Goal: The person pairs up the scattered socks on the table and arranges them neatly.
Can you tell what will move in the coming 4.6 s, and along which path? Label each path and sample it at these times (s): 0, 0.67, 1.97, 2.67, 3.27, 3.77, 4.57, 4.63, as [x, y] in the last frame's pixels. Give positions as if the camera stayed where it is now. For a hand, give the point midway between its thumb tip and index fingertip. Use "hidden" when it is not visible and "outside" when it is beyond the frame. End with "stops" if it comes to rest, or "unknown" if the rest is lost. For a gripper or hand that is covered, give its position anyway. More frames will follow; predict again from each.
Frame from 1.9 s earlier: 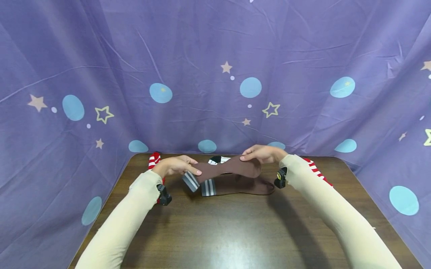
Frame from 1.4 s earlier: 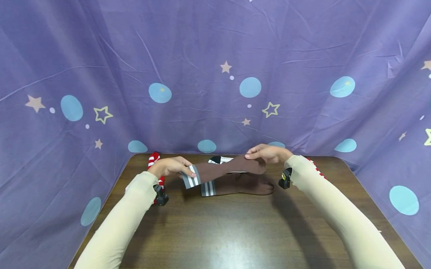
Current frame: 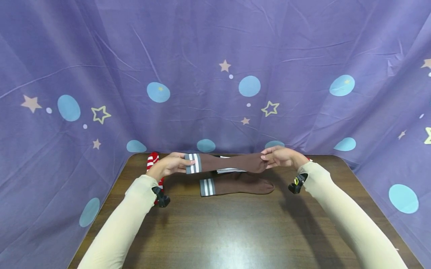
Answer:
brown sock with grey striped cuff: [226, 163] [231, 164] [235, 178] [237, 178] [236, 178] [236, 179] stops
left hand: [189, 162] [193, 166] [195, 180] [199, 170] [197, 176] [198, 181] stops
right hand: [256, 158] [261, 153] [263, 170] [264, 167] [267, 168] [267, 170] [266, 177] [266, 178]

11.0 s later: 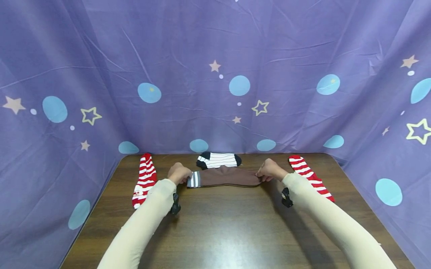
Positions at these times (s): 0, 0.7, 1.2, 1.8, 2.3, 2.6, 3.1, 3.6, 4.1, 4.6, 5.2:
red and white striped Santa sock: [310, 176] [310, 176] [310, 176] [310, 176] [310, 176] [310, 176] [305, 178] [300, 176] [298, 176] [299, 179] [296, 179]
left hand: [183, 176] [207, 158] [249, 165] [285, 182] [294, 186] [296, 187] [295, 187] [294, 190] [291, 193] [289, 197] [276, 190]
right hand: [252, 176] [265, 162] [279, 153] [293, 155] [306, 167] [310, 175] [306, 178] [301, 178] [290, 157] [283, 160] [297, 162]

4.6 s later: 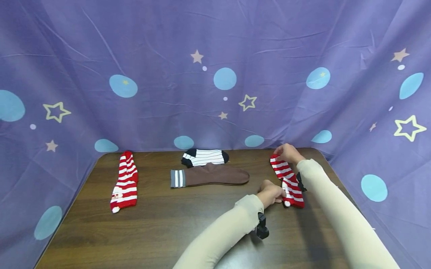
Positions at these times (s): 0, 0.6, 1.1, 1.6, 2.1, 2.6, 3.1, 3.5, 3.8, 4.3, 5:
red and white striped Santa sock: [288, 179] [284, 181] [279, 177] [271, 173] [261, 164] [249, 160] [236, 157] [225, 158] [219, 159] [213, 165] [205, 172]
left hand: [277, 194] [263, 189] [256, 183] [245, 178] [231, 165] [220, 156] [207, 151] [195, 151] [190, 153] [184, 159] [178, 165]
right hand: [271, 157] [286, 159] [288, 159] [286, 157] [283, 151] [276, 151] [264, 151] [253, 152] [248, 153] [241, 158] [235, 164]

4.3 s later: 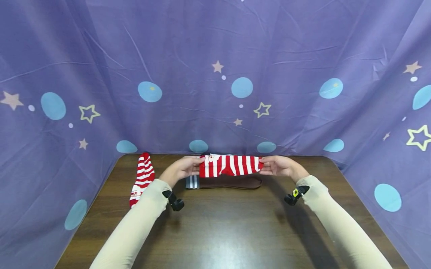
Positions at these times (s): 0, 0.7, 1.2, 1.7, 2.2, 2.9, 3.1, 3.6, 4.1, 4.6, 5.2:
red and white striped Santa sock: [231, 165] [224, 171] [223, 175] [224, 177] [224, 181] [224, 186] [224, 188] [224, 190] [224, 193] stops
left hand: [201, 160] [194, 166] [195, 170] [195, 172] [194, 176] [191, 179] [191, 180] [192, 183] [193, 185] stops
right hand: [255, 161] [248, 167] [247, 170] [248, 172] [248, 175] [247, 181] [247, 182] [246, 184] [246, 185] stops

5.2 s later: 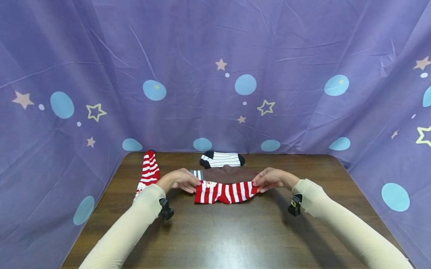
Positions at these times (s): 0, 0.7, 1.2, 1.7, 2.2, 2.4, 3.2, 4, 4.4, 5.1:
left hand: [195, 185] [194, 184] [194, 185] [193, 186] [193, 189] [193, 189] [189, 188] [159, 168] [140, 171] [134, 188]
right hand: [249, 186] [248, 188] [249, 189] [250, 190] [250, 192] [250, 192] [249, 190] [229, 165] [202, 160] [168, 169]

